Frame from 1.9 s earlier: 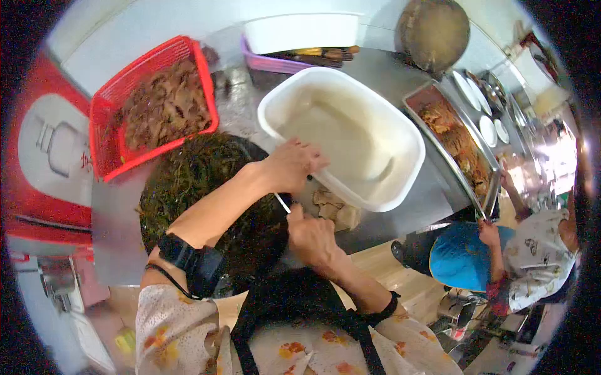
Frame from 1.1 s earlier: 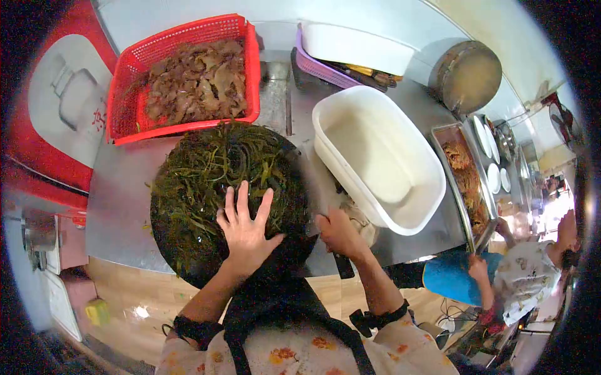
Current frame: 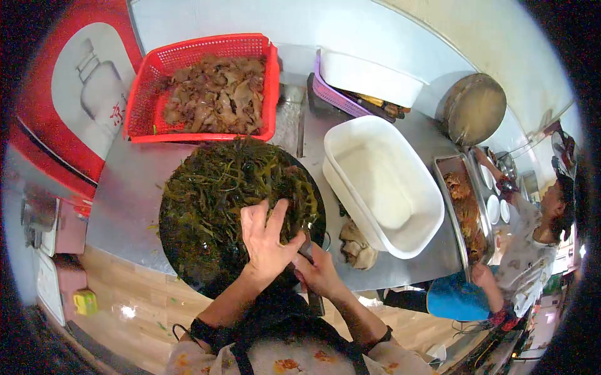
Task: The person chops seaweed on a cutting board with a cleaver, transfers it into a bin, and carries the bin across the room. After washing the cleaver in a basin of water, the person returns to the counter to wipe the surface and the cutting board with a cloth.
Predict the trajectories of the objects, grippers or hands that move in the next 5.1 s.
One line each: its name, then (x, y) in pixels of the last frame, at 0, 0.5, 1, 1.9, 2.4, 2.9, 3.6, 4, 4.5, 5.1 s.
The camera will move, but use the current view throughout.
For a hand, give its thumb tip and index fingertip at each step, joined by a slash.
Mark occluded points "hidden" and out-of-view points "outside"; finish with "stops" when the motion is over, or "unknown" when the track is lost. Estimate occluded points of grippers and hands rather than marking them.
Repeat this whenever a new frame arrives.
steel cleaver: (306, 239) (309, 219) (284, 212) (409, 183) (429, 173) (432, 179) (432, 179) (433, 182) (425, 182) (354, 220)
bunch of chopped seaweed: (284, 199) (279, 160) (260, 169) (400, 182) (399, 191) (388, 196) (379, 195) (376, 191) stops
pile of seaweed strips: (221, 197) (221, 197) (221, 197) (221, 197) (221, 197) (221, 197) (221, 197) (221, 197) (203, 191) (219, 194)
left hand: (297, 232)/(285, 202) (291, 192)/(275, 158) (270, 194)/(255, 168) (394, 193)/(388, 177) (390, 174)/(387, 171) (363, 193)/(366, 190) (380, 166)/(386, 164) (399, 171)/(404, 164) (290, 223)/(298, 213) (223, 223)/(232, 219)
right hand: (293, 256)/(296, 256) (295, 229)/(293, 229) (272, 227)/(272, 221) (426, 208)/(429, 204) (440, 203)/(445, 202) (437, 208)/(441, 208) (436, 209)/(440, 210) (437, 210)/(441, 210) (434, 206)/(438, 203) (373, 260)/(372, 256)

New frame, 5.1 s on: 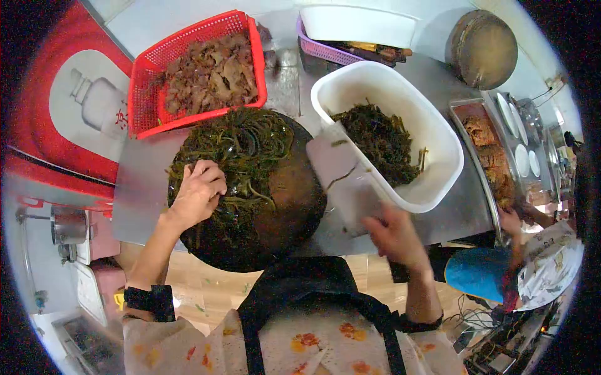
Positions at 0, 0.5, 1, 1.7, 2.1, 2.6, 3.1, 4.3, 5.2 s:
steel cleaver: (343, 178) (326, 199) (327, 199) (291, 185) (314, 185) (331, 187) (326, 187) (305, 170) (298, 173)
pile of seaweed strips: (230, 169) (230, 164) (229, 167) (223, 176) (228, 166) (234, 168) (234, 167) (228, 170) (212, 176)
left hand: (214, 198)/(220, 193) (265, 191)/(274, 179) (266, 216)/(272, 202) (259, 233)/(263, 222) (252, 175)/(255, 163) (269, 156)/(273, 145) (254, 183)/(253, 177) (258, 203)/(260, 195) (175, 194)/(169, 186)
right hand: (366, 222)/(367, 217) (339, 230)/(340, 227) (339, 230)/(339, 228) (315, 233)/(324, 227) (333, 222)/(342, 216) (340, 225)/(349, 220) (339, 221)/(347, 216) (327, 220)/(336, 215) (323, 209)/(333, 204)

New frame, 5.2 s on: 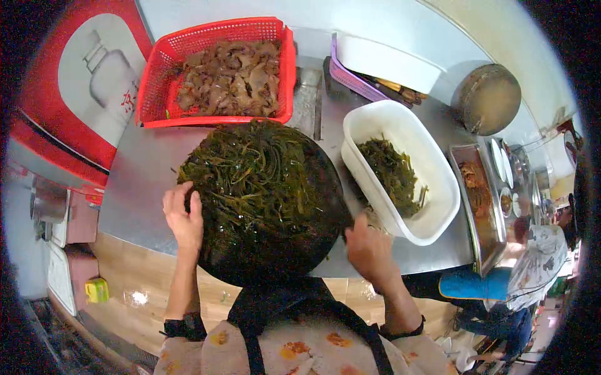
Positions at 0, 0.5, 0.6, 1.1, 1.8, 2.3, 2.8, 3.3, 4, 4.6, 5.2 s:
steel cleaver: (331, 195) (299, 149) (295, 154) (292, 197) (306, 208) (317, 218) (447, 215) (427, 178) (336, 201) (314, 212) (297, 241)
bunch of chopped seaweed: (277, 183) (267, 183) (263, 183) (258, 175) (266, 168) (279, 170) (422, 104) (400, 170) (394, 172) stops
bunch of chopped seaweed: hidden hidden hidden hidden hidden hidden hidden hidden (255, 208) (256, 200) (270, 204)
left hand: (196, 195)/(190, 185) (244, 185)/(210, 160) (257, 187)/(218, 159) (272, 194)/(237, 173) (289, 197)/(268, 169) (300, 199)/(283, 171) (464, 130)/(461, 94) (402, 190)/(404, 174) (268, 260)/(240, 218) (289, 242)/(263, 202) (291, 234)/(279, 212)
right hand: (351, 231)/(359, 227) (318, 180)/(324, 176) (310, 193)/(316, 187) (288, 219)/(291, 208) (296, 225)/(300, 206) (307, 229)/(307, 213) (452, 165)/(448, 150) (436, 195)/(440, 188) (345, 234)/(348, 230) (323, 251)/(326, 250) (290, 262)/(291, 250)

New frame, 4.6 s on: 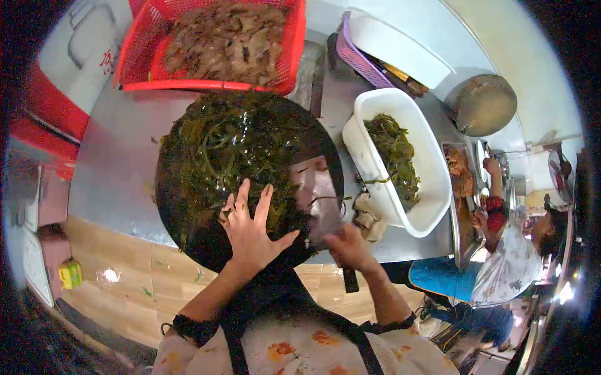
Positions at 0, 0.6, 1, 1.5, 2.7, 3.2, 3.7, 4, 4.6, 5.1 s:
steel cleaver: (316, 197) (306, 231) (319, 234) (477, 217) (428, 179) (443, 171) (451, 160) (455, 165) (459, 191) (452, 202)
bunch of chopped seaweed: (258, 183) (276, 187) (285, 180) (461, 141) (396, 161) (402, 171) (392, 167) stops
left hand: (294, 231)/(268, 186) (300, 224)/(291, 200) (312, 218)/(307, 197) (480, 197)/(500, 172) (433, 175)/(425, 163) (433, 160)/(429, 155) (469, 209)/(474, 193) (462, 198)/(471, 179) (434, 153)/(428, 149) (387, 163)/(381, 165)
right hand: (325, 240)/(326, 238) (299, 255)/(298, 241) (313, 253)/(305, 238) (459, 217)/(465, 203) (430, 200)/(435, 193) (449, 199)/(450, 196) (451, 198)/(448, 204) (452, 205)/(449, 207) (457, 218)/(455, 217) (449, 230)/(445, 228)

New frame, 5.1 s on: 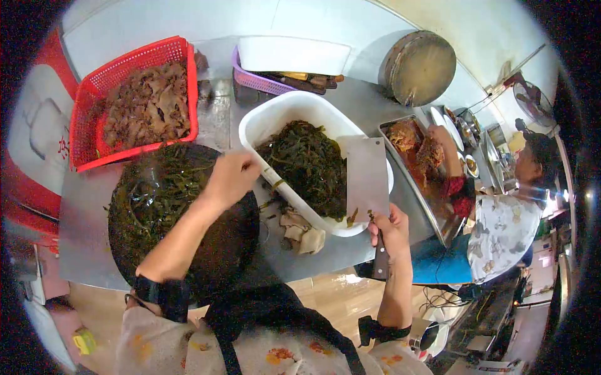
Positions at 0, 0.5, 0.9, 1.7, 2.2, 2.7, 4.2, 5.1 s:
steel cleaver: (367, 180) (364, 198) (379, 198) (367, 160) (365, 158) (363, 158) (364, 154) (366, 137)
left hand: (261, 169)/(261, 172) (293, 200)/(289, 208) (278, 230)/(277, 235) (277, 186)/(275, 180) (285, 200)/(285, 191) (289, 205)/(291, 198) (282, 200)/(286, 199) (257, 156)/(264, 143)
right hand: (375, 212)/(371, 212) (372, 229)/(368, 230) (378, 229)/(375, 228) (370, 191)/(370, 189) (370, 190)/(368, 189) (368, 190)/(369, 191) (369, 185)/(372, 187) (365, 175)/(368, 173)

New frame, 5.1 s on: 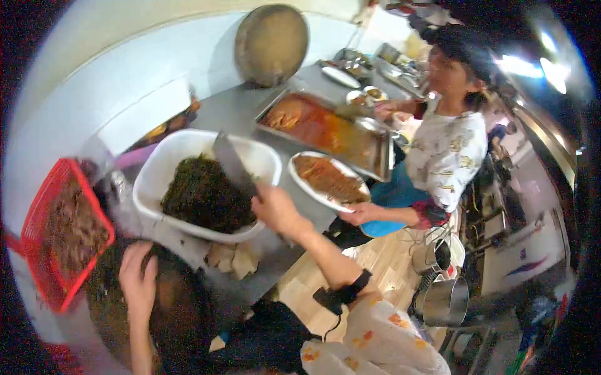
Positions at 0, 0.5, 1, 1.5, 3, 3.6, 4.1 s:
steel cleaver: (235, 164) (161, 257) (174, 262) (180, 274) (121, 309) (95, 284) (114, 328)
pile of seaweed strips: (108, 291) (108, 291) (108, 291) (99, 359) (102, 356) (88, 358) (93, 370)
left hand: (150, 263)/(146, 248) (184, 338)/(175, 324) (166, 334)/(162, 323) (150, 365)/(143, 357) (126, 332)/(106, 316) (116, 368)/(104, 361) (113, 371)/(108, 366)
right hand: (256, 202)/(259, 197) (204, 272)/(205, 264) (208, 287)/(204, 276) (211, 293)/(213, 289) (159, 323)/(153, 314) (121, 290)/(116, 285) (131, 307)/(125, 306)

